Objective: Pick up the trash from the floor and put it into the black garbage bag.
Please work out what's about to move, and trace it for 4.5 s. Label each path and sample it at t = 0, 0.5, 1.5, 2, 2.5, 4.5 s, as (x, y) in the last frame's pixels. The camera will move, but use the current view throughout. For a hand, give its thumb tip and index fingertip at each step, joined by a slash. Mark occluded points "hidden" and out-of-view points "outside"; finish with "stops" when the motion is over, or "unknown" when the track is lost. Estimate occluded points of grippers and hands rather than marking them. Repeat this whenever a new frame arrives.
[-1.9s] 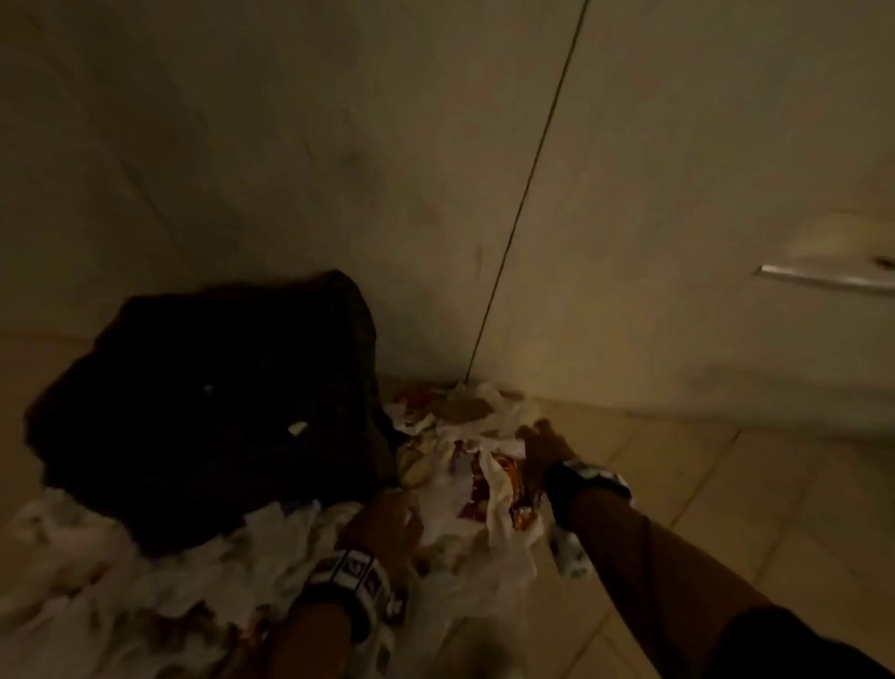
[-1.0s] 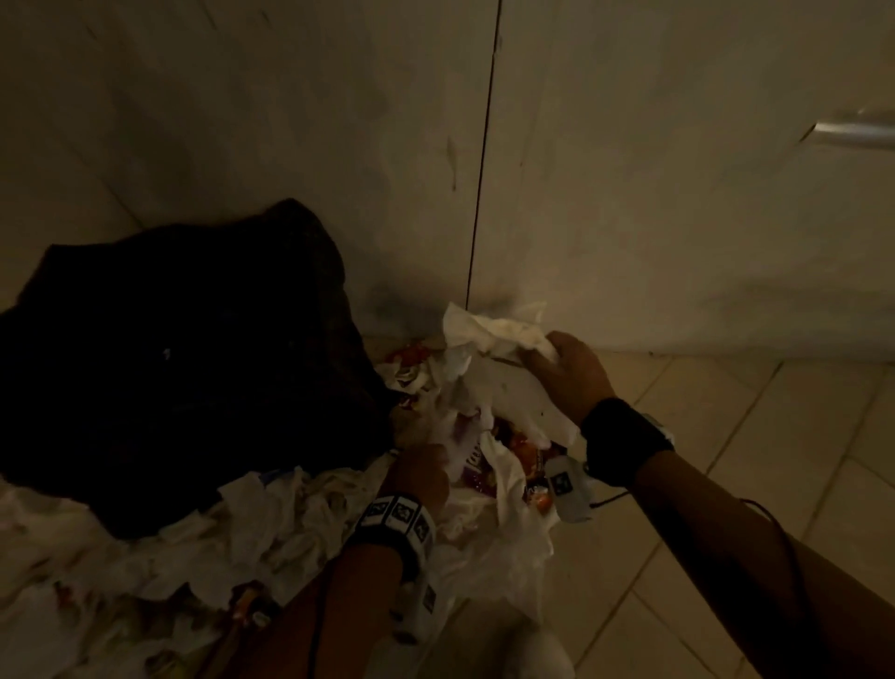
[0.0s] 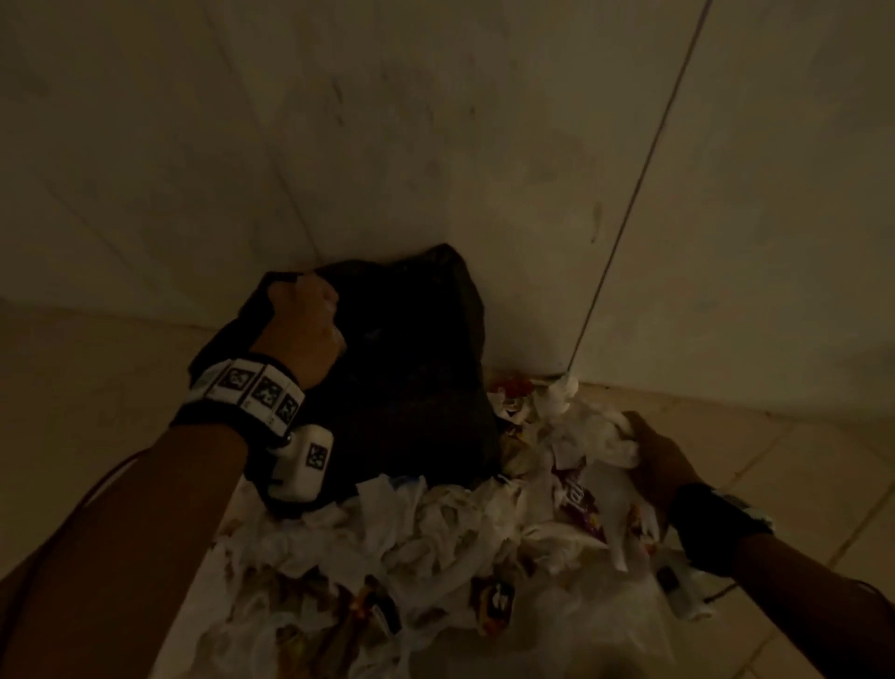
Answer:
white tissue and brown paper bunch: (594, 441) (506, 257) (383, 311) stops
small white tissue wad: (432, 381) (340, 383) (333, 370) (333, 370) (333, 370) hidden
thin white tissue sheet: (601, 609) (601, 609) (601, 609) (601, 609) (616, 501) (599, 392)
crumpled white tissue: hidden hidden hidden (555, 554) (544, 518) (350, 363)
left hand: (335, 330)/(335, 300) (340, 343)/(317, 371) (543, 540)/(550, 502) (571, 567)/(561, 555) (539, 530)/(534, 508) (349, 387)/(326, 410)
right hand: (610, 447)/(615, 418) (509, 247)/(495, 214) (594, 476)/(591, 450) (623, 647)/(570, 601) (642, 502)/(626, 503) (630, 340)/(568, 345)

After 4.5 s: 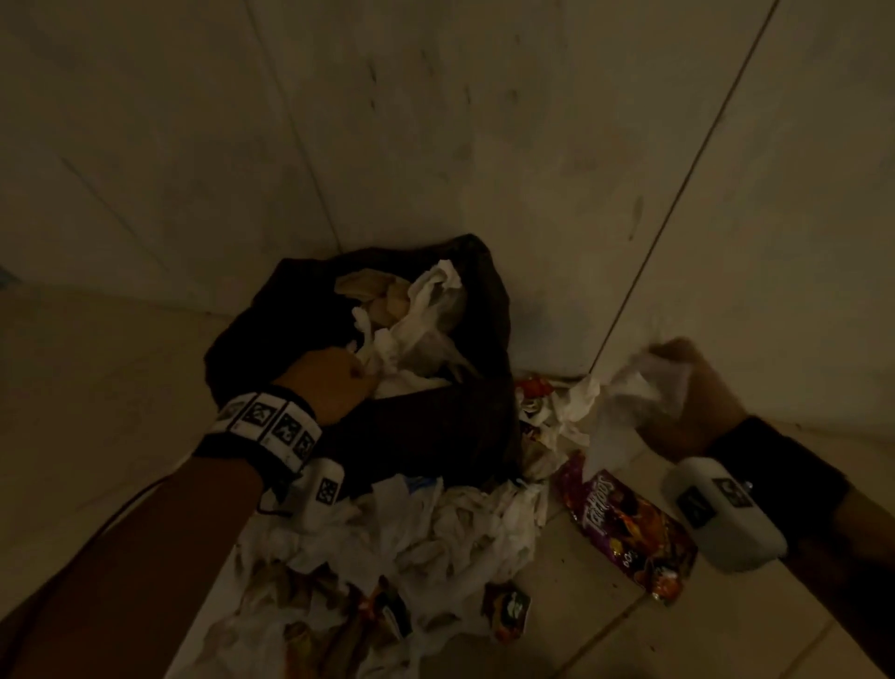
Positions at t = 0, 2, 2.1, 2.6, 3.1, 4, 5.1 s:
thin white tissue sheet: (636, 399) (435, 351) stops
crumpled paper ball with tissue: (543, 451) hidden (548, 449) (617, 422) (576, 444) (680, 483) (648, 501)
long white tissue strip with wrapper: hidden (535, 411) (535, 411) (535, 411) (535, 411) (543, 436) (365, 221)
left hand: (370, 381)/(347, 404) (540, 512)/(537, 500) (543, 497)/(539, 491) (545, 523)/(520, 490) (545, 468)/(556, 436) (555, 477)/(544, 446) (349, 221)/(321, 180)

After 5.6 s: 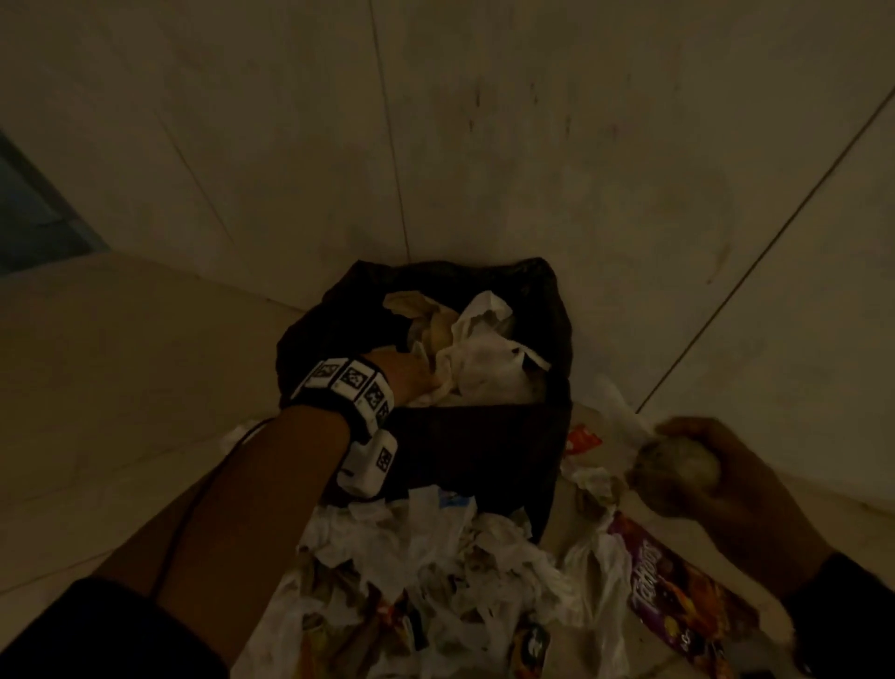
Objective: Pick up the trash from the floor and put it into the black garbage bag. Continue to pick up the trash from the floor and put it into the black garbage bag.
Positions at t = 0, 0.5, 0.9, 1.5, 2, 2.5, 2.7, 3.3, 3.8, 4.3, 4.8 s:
purple Tattoos snack bag: (678, 595) (678, 595) (678, 595) (678, 595) (738, 635) outside (673, 622) (645, 541) (649, 368) (473, 396) (440, 317)
small red wrapper: (580, 440) (580, 440) (580, 440) (580, 440) (580, 440) (591, 440) (585, 457) (467, 260) hidden hidden hidden
crumpled paper ball with tissue: (671, 465) (503, 353) (512, 369) (512, 369) (512, 369) (512, 369) (512, 369) hidden hidden hidden hidden
long white tissue strip with wrapper: (436, 371) (399, 363) (399, 363) (399, 363) (399, 363) (399, 363) (399, 363) hidden hidden hidden hidden
left hand: (448, 383)/(425, 375) (479, 407)/(451, 425) (559, 534)/(541, 530) (605, 517)/(612, 469) (602, 513)/(600, 493) (629, 476)/(599, 467) (612, 489)/(588, 470) (472, 316)/(466, 313) (500, 448)/(478, 338) (538, 438)/(522, 368) (439, 323)/(441, 310)
right hand: (657, 481)/(661, 434) (495, 380)/(508, 329) (539, 399)/(539, 365) (608, 618)/(581, 552) (655, 673)/outside (646, 593)/(632, 578) (690, 555)/(675, 550) (699, 536)/(713, 542) (789, 308)/(786, 336) (480, 418)/(464, 424) (598, 407)/(592, 396)

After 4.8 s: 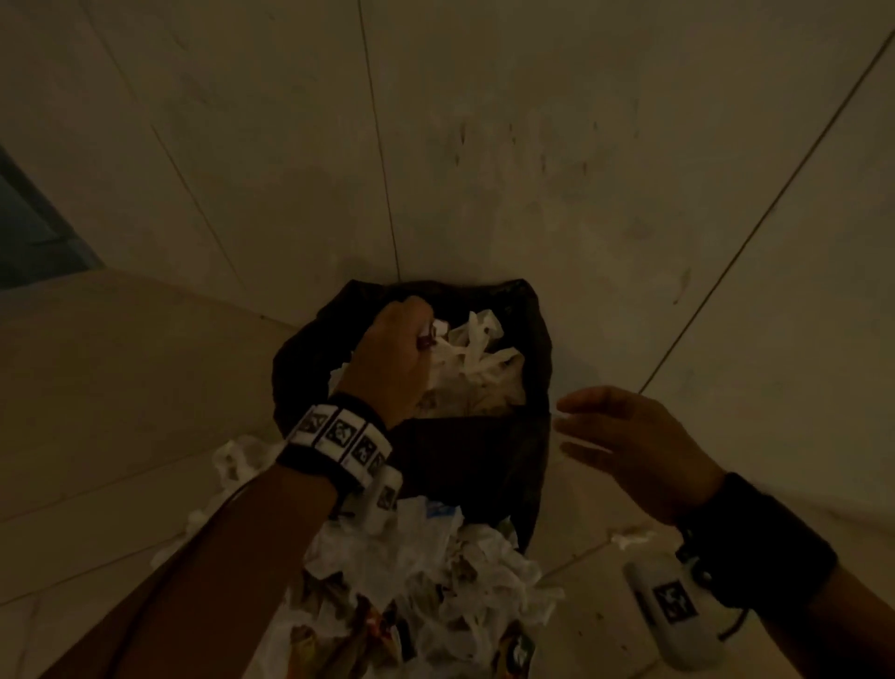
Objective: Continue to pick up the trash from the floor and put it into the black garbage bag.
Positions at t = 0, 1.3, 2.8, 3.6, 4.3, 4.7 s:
purple Tattoos snack bag: (425, 336) hidden (370, 320) stops
small orange and black wrapper with paper: (513, 652) (513, 652) outside (530, 448) (447, 403) (476, 404)
white tissue piece: (496, 567) (496, 567) (550, 458) (444, 423) (375, 400) (375, 400)
left hand: (425, 341)/(428, 329) (477, 358)/(455, 362) (522, 504)/(537, 486) (407, 403)/(396, 404) (397, 413)/(404, 415) (426, 583)/(446, 534)
right hand: (571, 419)/(567, 409) (563, 614)/(542, 588) outside (527, 475)/(533, 426) (463, 408)/(473, 418) (527, 467)/(520, 462)

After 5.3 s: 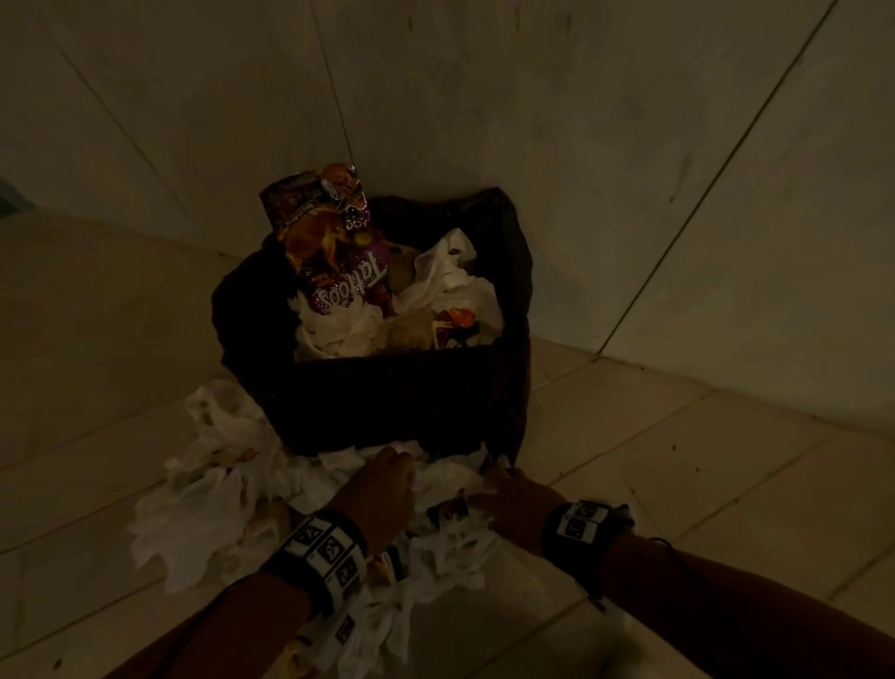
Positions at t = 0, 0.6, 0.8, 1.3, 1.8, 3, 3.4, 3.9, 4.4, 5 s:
purple Tattoos snack bag: (329, 241) (329, 241) (329, 241) (329, 241) (329, 241) (329, 241) (329, 241) (326, 218) (372, 266) (359, 276)
white tissue clump: (434, 479) (450, 492) (454, 491) (424, 463) (427, 452) (362, 270) (347, 316) stops
crumpled white tissue: (461, 549) (476, 547) (471, 555) (506, 561) (466, 552) (522, 526) (570, 83) (444, 289) (465, 298) (465, 298)
left hand: (408, 483)/(409, 485) (443, 536)/(442, 515) (441, 498)/(444, 503) (400, 406)/(405, 430) (410, 382)/(426, 398) (412, 312)/(407, 325) (422, 324)/(410, 326) (390, 270)/(380, 254) (427, 302)/(404, 273) (460, 478)/(448, 486)
right hand: (485, 522)/(473, 490) (499, 534)/(484, 509) (488, 589)/(469, 538) (540, 582)/(532, 524) (468, 566)/(470, 513) (503, 528)/(510, 510) (534, 137)/(528, 131) (445, 313)/(447, 261) (552, 450)/(552, 417) (504, 623)/(475, 577)

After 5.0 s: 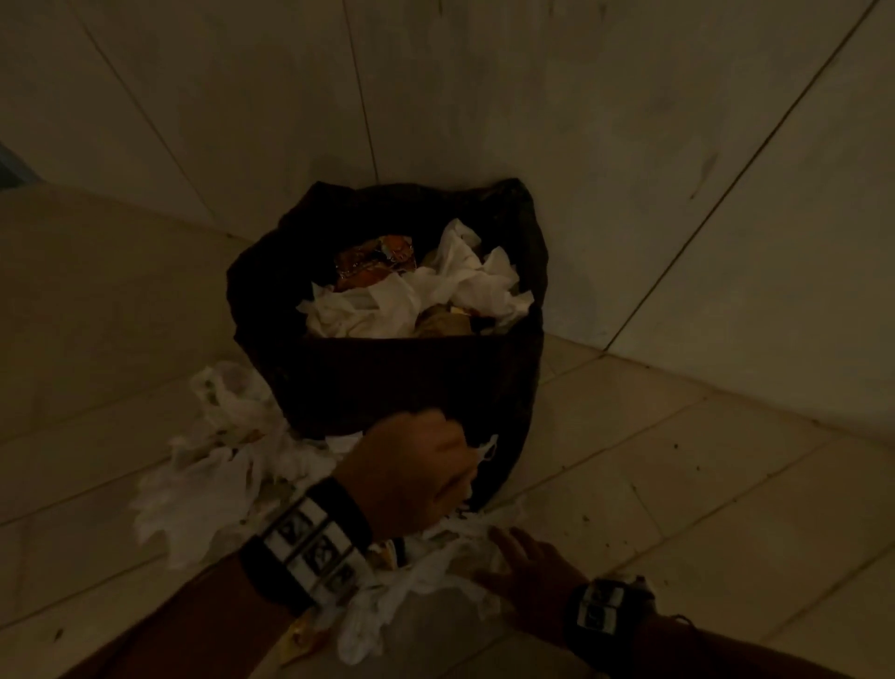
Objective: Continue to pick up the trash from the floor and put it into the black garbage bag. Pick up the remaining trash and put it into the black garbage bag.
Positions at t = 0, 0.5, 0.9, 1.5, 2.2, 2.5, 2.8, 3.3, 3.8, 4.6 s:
torn white tissue wad: (385, 602) (441, 565) (410, 563) (451, 414) (417, 296) (382, 299) stops
torn white tissue bunch: (468, 553) (492, 550) (472, 562) (483, 477) (511, 410) (495, 247) (490, 286) (482, 274) stops
white tissues with blue wrapper: (366, 455) (366, 455) (366, 455) (366, 455) (366, 455) (366, 455) (366, 455) (366, 455) (379, 479) (403, 495)
small paper scrap: hidden hidden hidden hidden (448, 519) (448, 519) (448, 519) (448, 519) (442, 519) (460, 570)
left hand: (474, 465)/(460, 473) (465, 606)/(462, 553) (428, 613)/(430, 591) (431, 440)/(421, 434) (412, 309)/(404, 327) (435, 317)/(429, 303) (393, 339)/(390, 338) (396, 541)/(417, 495) (402, 537)/(382, 532) (391, 494)/(376, 488)
right hand: (505, 611)/(477, 565) (526, 558)/(508, 509) (480, 571)/(476, 533) (475, 496)/(474, 480) (529, 425)/(510, 398) (517, 256)/(501, 220) (489, 319)/(490, 298) (469, 368)/(484, 311) (455, 573)/(426, 523) (469, 590)/(471, 571)

